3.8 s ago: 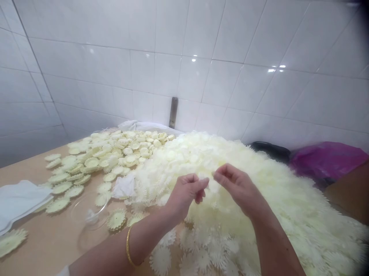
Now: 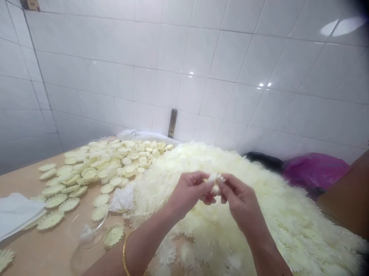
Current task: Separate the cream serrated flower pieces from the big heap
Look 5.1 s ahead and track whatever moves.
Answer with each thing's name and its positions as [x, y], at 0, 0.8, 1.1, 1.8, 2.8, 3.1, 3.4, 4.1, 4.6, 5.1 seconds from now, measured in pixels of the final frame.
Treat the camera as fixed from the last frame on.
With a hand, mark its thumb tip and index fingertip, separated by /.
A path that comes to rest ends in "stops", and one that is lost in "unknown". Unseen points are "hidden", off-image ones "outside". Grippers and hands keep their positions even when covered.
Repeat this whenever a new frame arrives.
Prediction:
stack of cream serrated flower pieces: [215, 182] [209, 184] [203, 181] [215, 182] [201, 181] [206, 192] [208, 196] [214, 194] [214, 195] [208, 198]
left hand: [216, 183]/[216, 185] [210, 181]/[211, 187] [207, 182]/[206, 182] [212, 179]/[215, 181] [209, 178]/[206, 187] [213, 184]/[207, 194] [209, 178]/[212, 198] [221, 197]/[213, 184] [229, 197]/[227, 196] [219, 188]/[213, 196]
right hand: [217, 182]/[211, 183] [217, 188]/[207, 176] [217, 190]/[203, 176] [223, 180]/[215, 172] [227, 184]/[221, 184] [214, 193]/[213, 188] [214, 188]/[214, 195] [225, 177]/[230, 191] [241, 173]/[249, 190] [213, 192]/[216, 195]

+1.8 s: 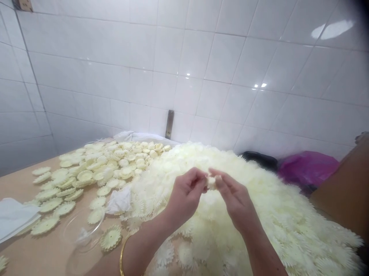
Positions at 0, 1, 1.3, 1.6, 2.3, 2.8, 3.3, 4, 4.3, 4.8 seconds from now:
stack of cream serrated flower pieces: [210, 182] [197, 181] [202, 192] [204, 196] [210, 194] [210, 195] [204, 198] [211, 193] stops
left hand: [207, 179]/[211, 180] [205, 178]/[202, 186] [209, 183]/[203, 193] [205, 178]/[209, 198] [217, 196]/[209, 184] [224, 196]/[223, 195] [214, 187]/[209, 195] [217, 191]/[212, 191] [216, 190]/[210, 192] [216, 190]/[212, 201]
right hand: [218, 179]/[210, 171] [222, 183]/[217, 184] [210, 192]/[209, 188] [210, 188]/[210, 194] [221, 176]/[225, 190] [236, 173]/[244, 189] [209, 192]/[212, 194] [220, 179]/[222, 189] [221, 178]/[222, 187] [235, 178]/[233, 171]

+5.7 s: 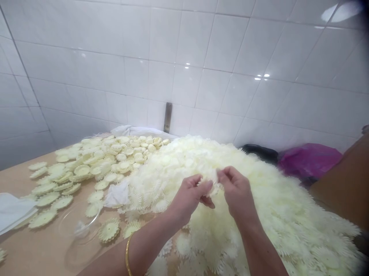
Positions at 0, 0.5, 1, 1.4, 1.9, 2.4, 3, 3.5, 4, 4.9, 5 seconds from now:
stack of cream serrated flower pieces: [206, 186] [202, 189] [202, 183] [198, 180] [203, 187] [204, 184] [203, 187] [196, 190] [197, 192] [205, 194] [202, 191]
thin cream serrated flower piece: hidden hidden hidden hidden hidden hidden hidden [233, 175] [212, 190] hidden hidden
left hand: [215, 182]/[211, 189] [212, 184]/[206, 190] [203, 173]/[205, 181] [204, 176]/[198, 186] [207, 176]/[207, 187] [211, 181]/[205, 187] [213, 185]/[208, 191] [208, 183]/[195, 179] [205, 178]/[204, 198] [215, 194]/[206, 195] [213, 191]/[208, 192]
right hand: [223, 168]/[225, 179] [225, 169]/[226, 176] [207, 179]/[212, 178] [211, 174]/[213, 180] [209, 183]/[209, 186] [212, 176]/[212, 184] [235, 166]/[234, 180] [223, 169]/[227, 178] [200, 193]/[205, 194] [233, 164]/[237, 173] [231, 166]/[236, 166]

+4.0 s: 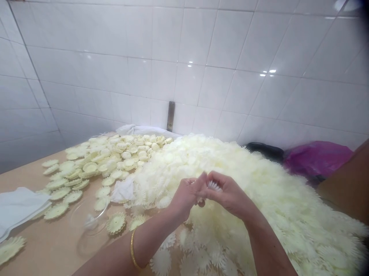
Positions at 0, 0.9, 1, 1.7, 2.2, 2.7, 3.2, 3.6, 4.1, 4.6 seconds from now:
stack of cream serrated flower pieces: [199, 189] [207, 190] [205, 188] [203, 189] [209, 186] [211, 186] [200, 179] [202, 181] [203, 186] [205, 181]
left hand: [207, 175]/[206, 194] [217, 191]/[208, 192] [215, 188]/[210, 189] [205, 171]/[208, 187] [217, 183]/[215, 185] [219, 189]/[222, 187] [208, 172]/[203, 180] [208, 175]/[201, 187] [206, 174]/[205, 191] [213, 173]/[202, 188]
right hand: [202, 189]/[207, 191] [236, 161]/[239, 170] [233, 163]/[239, 163] [206, 181]/[208, 188] [219, 167]/[222, 182] [235, 160]/[235, 177] [238, 165]/[236, 165] [210, 184]/[210, 177] [208, 180]/[208, 188] [220, 169]/[223, 182]

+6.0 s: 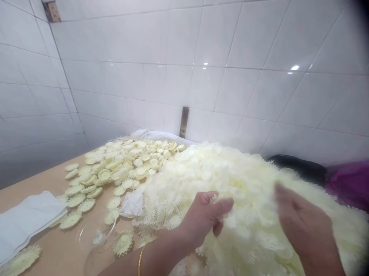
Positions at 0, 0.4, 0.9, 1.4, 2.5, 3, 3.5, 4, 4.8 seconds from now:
stack of cream serrated flower pieces: [220, 205] [216, 208] [224, 203] [227, 217] [223, 208] [229, 214] [217, 206] [216, 213] [224, 206]
left hand: [227, 200]/[218, 201] [222, 194]/[217, 210] [232, 199]/[229, 202] [243, 224]/[233, 215] [229, 202]/[226, 205] [240, 215]/[233, 214] [229, 202]/[219, 208] [225, 194]/[225, 209] [237, 209]/[234, 220]
right hand: [273, 185]/[272, 201] [220, 207]/[221, 202] [236, 188]/[240, 203] [281, 192]/[279, 184] [231, 194]/[237, 208] [269, 185]/[265, 197] [254, 187]/[255, 190] [222, 206]/[221, 214] [230, 190]/[237, 210]

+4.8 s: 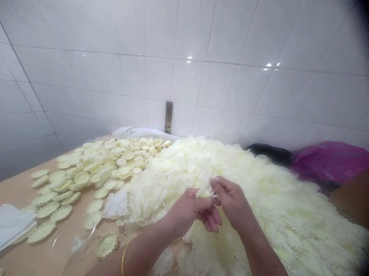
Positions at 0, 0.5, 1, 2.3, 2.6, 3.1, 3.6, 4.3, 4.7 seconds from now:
stack of cream serrated flower pieces: [205, 195] [206, 193] [204, 196] [202, 193] [201, 188] [194, 186] [206, 191] [202, 197] [202, 196]
left hand: [217, 196]/[215, 206] [214, 199]/[220, 208] [210, 189]/[214, 197] [206, 188]/[213, 195] [204, 184]/[208, 190] [207, 190]/[205, 193] [213, 194]/[210, 198] [210, 191]/[208, 201] [212, 196]/[199, 187]
right hand: [210, 179]/[217, 196] [220, 173]/[221, 191] [229, 175]/[232, 173] [210, 186]/[208, 190] [213, 180]/[209, 184] [205, 184]/[203, 195] [224, 175]/[223, 193] [231, 177]/[234, 172] [206, 201]/[214, 200]

